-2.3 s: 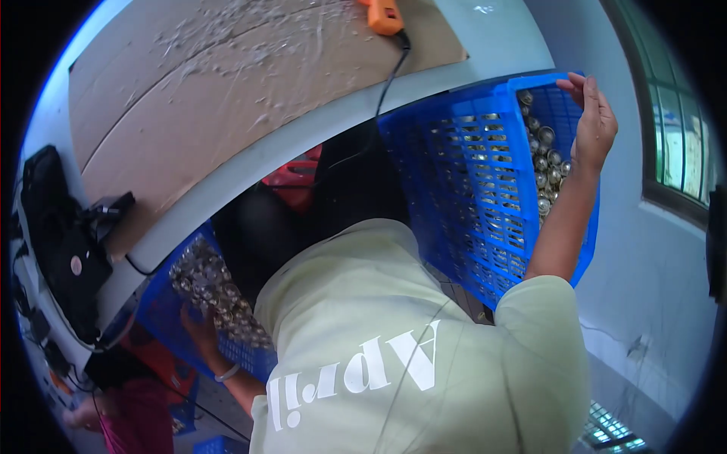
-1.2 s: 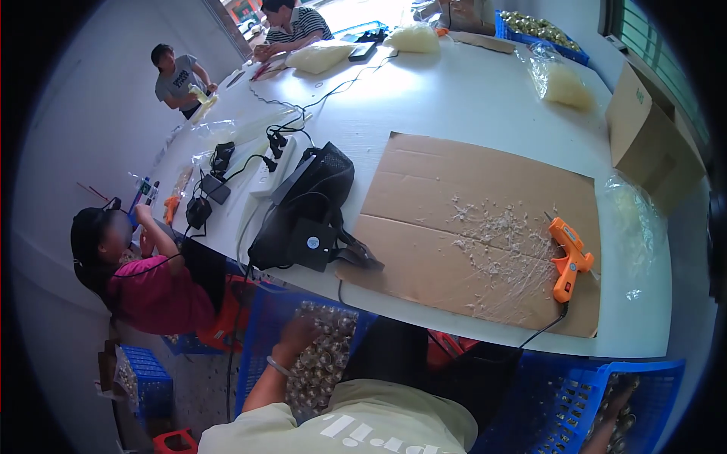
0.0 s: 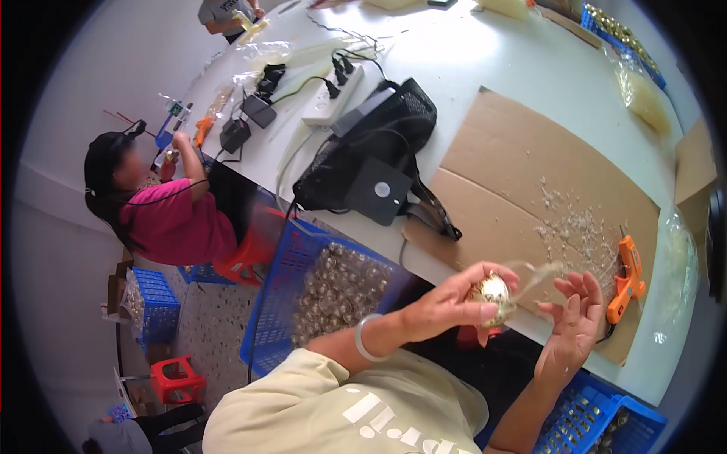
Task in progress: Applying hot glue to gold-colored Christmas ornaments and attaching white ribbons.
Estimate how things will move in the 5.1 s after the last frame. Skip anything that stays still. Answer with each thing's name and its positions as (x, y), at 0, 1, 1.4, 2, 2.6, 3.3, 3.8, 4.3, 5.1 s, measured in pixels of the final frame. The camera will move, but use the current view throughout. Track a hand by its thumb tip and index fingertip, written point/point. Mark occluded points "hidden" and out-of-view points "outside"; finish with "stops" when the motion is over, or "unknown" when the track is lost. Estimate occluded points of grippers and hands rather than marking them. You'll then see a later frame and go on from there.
gold bell ornament: (490, 299) (494, 306) (494, 310) (501, 310) (500, 320) (496, 317) (498, 327) (499, 349) (494, 352)
left hand: (497, 311)/(515, 280) (499, 336)/(509, 266) (501, 323)/(512, 274) (503, 340)/(518, 275) (499, 341)/(524, 301) (496, 346)/(507, 296) (499, 356)/(508, 307) (496, 380)/(510, 325) (499, 388)/(512, 331)
right hand: (576, 295)/(578, 275) (509, 316)/(522, 302) (518, 330)/(526, 323) (543, 348)/(539, 337) (560, 348)/(558, 331) (529, 361)/(547, 344) (583, 319)/(584, 302) (556, 267)/(563, 257) (548, 279)/(553, 274)

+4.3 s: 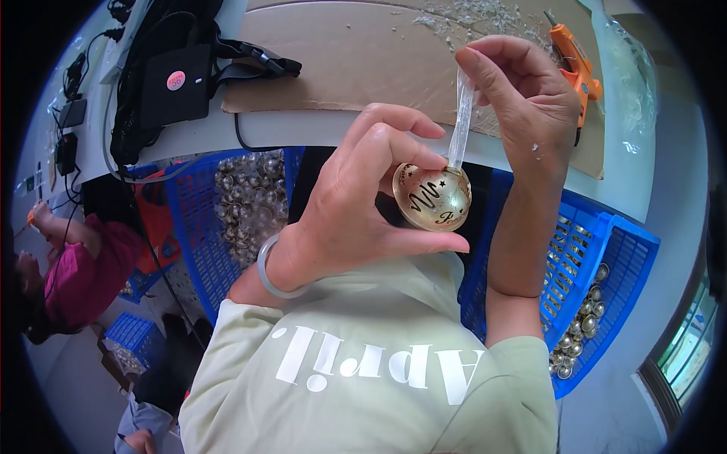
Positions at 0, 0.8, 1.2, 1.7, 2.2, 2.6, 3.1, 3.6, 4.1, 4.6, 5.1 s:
gold bell ornament: (433, 196) (427, 204) (422, 201) (396, 159) (381, 129) (377, 128) (376, 134) (377, 136) (376, 135) (376, 135) (380, 141)
orange hot glue gun: (577, 68) (577, 68) (577, 68) (579, 71) (608, 120) (536, 147) (506, 139) stops
left hand: (449, 241)/(432, 157) (458, 256)/(439, 166) (444, 259)/(434, 159) (427, 197)/(396, 123) (420, 162)/(376, 97) (420, 161)/(373, 94) (427, 165)/(372, 100) (420, 171)/(371, 97) (421, 168)/(369, 99) (426, 168)/(372, 101) (416, 174)/(371, 103)
right hand: (473, 55)/(479, 43) (466, 77)/(471, 69) (435, 117)/(441, 108) (572, 96)/(585, 101) (593, 168)/(579, 116) (551, 207)/(530, 139) (514, 192)/(502, 148) unknown

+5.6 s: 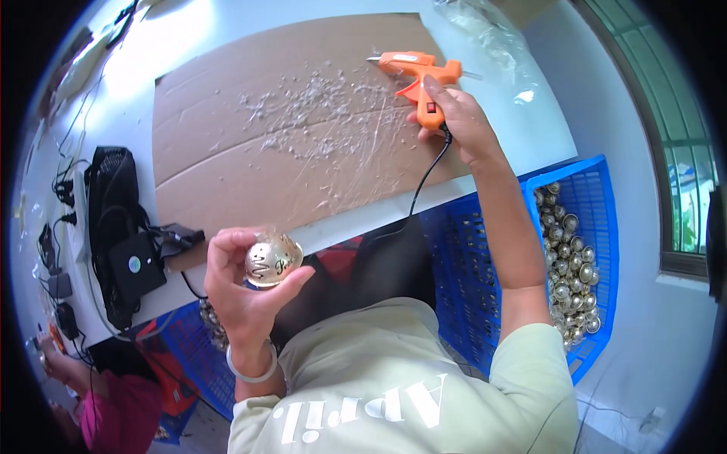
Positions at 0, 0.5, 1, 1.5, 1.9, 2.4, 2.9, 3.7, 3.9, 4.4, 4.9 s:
gold bell ornament: (273, 260) (279, 264) (279, 266) (275, 270) (241, 270) (226, 271) (209, 281) (197, 275) (205, 275) (268, 260) (278, 268)
white ribbon bow: hidden hidden hidden (320, 200) (285, 221) (281, 255) (250, 274) (240, 259) (252, 250) (294, 275) (283, 250)
white ribbon bow: hidden hidden hidden hidden hidden hidden (280, 183) (263, 195) stops
left hand: (308, 270)/(254, 237) (312, 276)/(259, 240) (312, 275)/(258, 241) (311, 284)/(253, 242) (276, 291)/(214, 239) (250, 296)/(201, 240) (224, 322)/(180, 246) (209, 303)/(171, 244) (228, 298)/(179, 244) (309, 266)/(245, 239) (325, 267)/(261, 247)
right hand: (434, 79)/(422, 94) (502, 75)/(513, 83) (516, 68)/(516, 67) (335, 209)/(328, 156) (297, 240)/(286, 186) (280, 263)/(266, 209) (306, 207)/(295, 180) (265, 217)/(258, 209) (259, 247)/(251, 244) (302, 266)/(301, 256) (292, 252)/(298, 239)

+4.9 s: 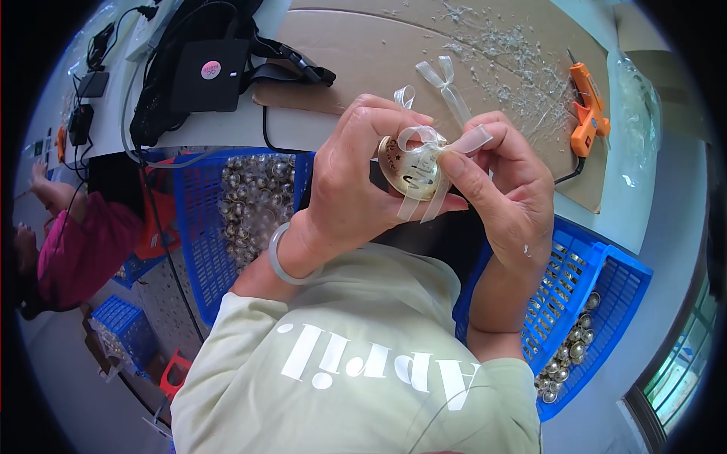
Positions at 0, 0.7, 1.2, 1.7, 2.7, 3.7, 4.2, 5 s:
gold bell ornament: (413, 165) (416, 158) (414, 165) (414, 167) (415, 171) (409, 176) (358, 186) hidden
white ribbon bow: (435, 151) (432, 140) (435, 144) (431, 144) (425, 143) (424, 153) (367, 161) hidden
right hand: (446, 160)/(460, 151) (460, 174)/(475, 155) (447, 180)/(447, 148) (448, 181)/(442, 155) (461, 177)/(458, 151) (462, 174)/(441, 156) (629, 221)/(622, 212) (623, 287)/(624, 287)

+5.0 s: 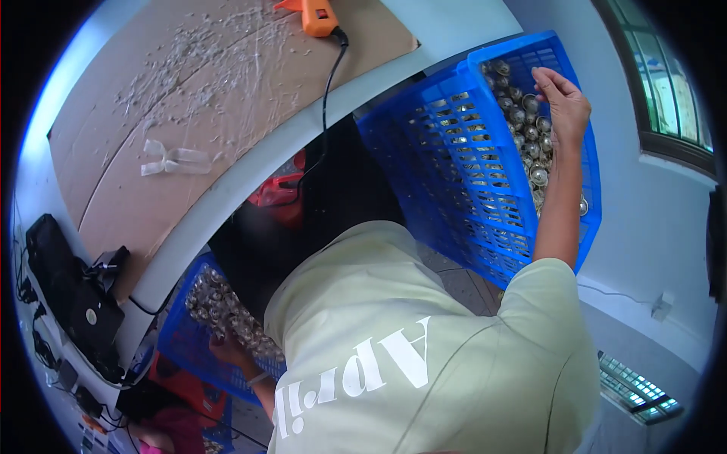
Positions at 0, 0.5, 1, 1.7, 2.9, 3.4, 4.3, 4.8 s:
gold bell ornament: hidden hidden (501, 100) (204, 260) (214, 274) (213, 276) (236, 283) (234, 297)
left hand: (228, 324)/(214, 329) (226, 306)/(223, 306) (256, 279)/(257, 276) (236, 279)/(170, 231) (247, 275)/(191, 247) (248, 270)/(198, 243) (265, 295)/(226, 263) (254, 317)/(200, 293)
right hand: (534, 72)/(535, 70) (488, 144)/(493, 119) (532, 136)/(475, 59) (229, 288)/(174, 236) (224, 247)/(201, 194) (243, 239)/(163, 201) (172, 200)/(153, 201) (161, 243)/(159, 230)

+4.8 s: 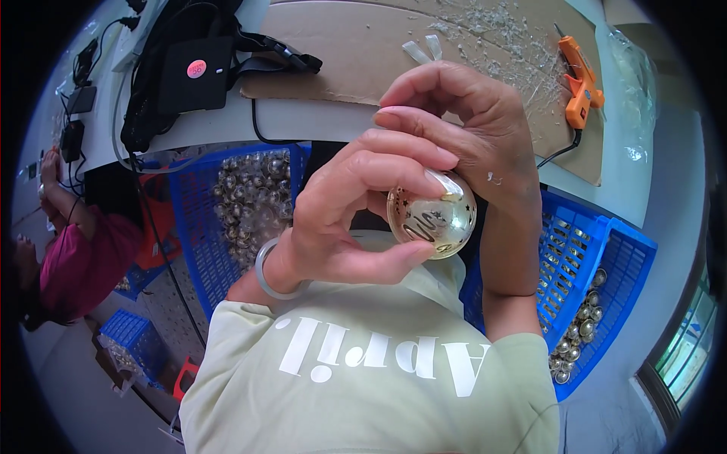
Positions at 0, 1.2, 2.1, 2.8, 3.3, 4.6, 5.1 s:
gold bell ornament: (433, 213) (384, 136) (389, 143) (391, 145) (391, 146) (387, 184) (388, 176)
orange hot glue gun: (580, 82) (607, 123) (506, 152) (515, 155) (511, 158) (588, 82) (588, 82)
white ribbon bow: (426, 53) (426, 53) (426, 53) (426, 53) (426, 53) (436, 65) outside
left hand: (424, 243)/(437, 183) (387, 148)/(378, 100) (397, 162)/(388, 111) (395, 166)/(388, 110) (400, 167)/(390, 113) (384, 207)/(384, 158) (387, 198)/(388, 147)
right hand: (405, 107)/(405, 96) (584, 183)/(583, 126) (520, 210)/(505, 180) (521, 216)/(512, 188) (517, 222)/(513, 181) (449, 58)/(461, 46) outside

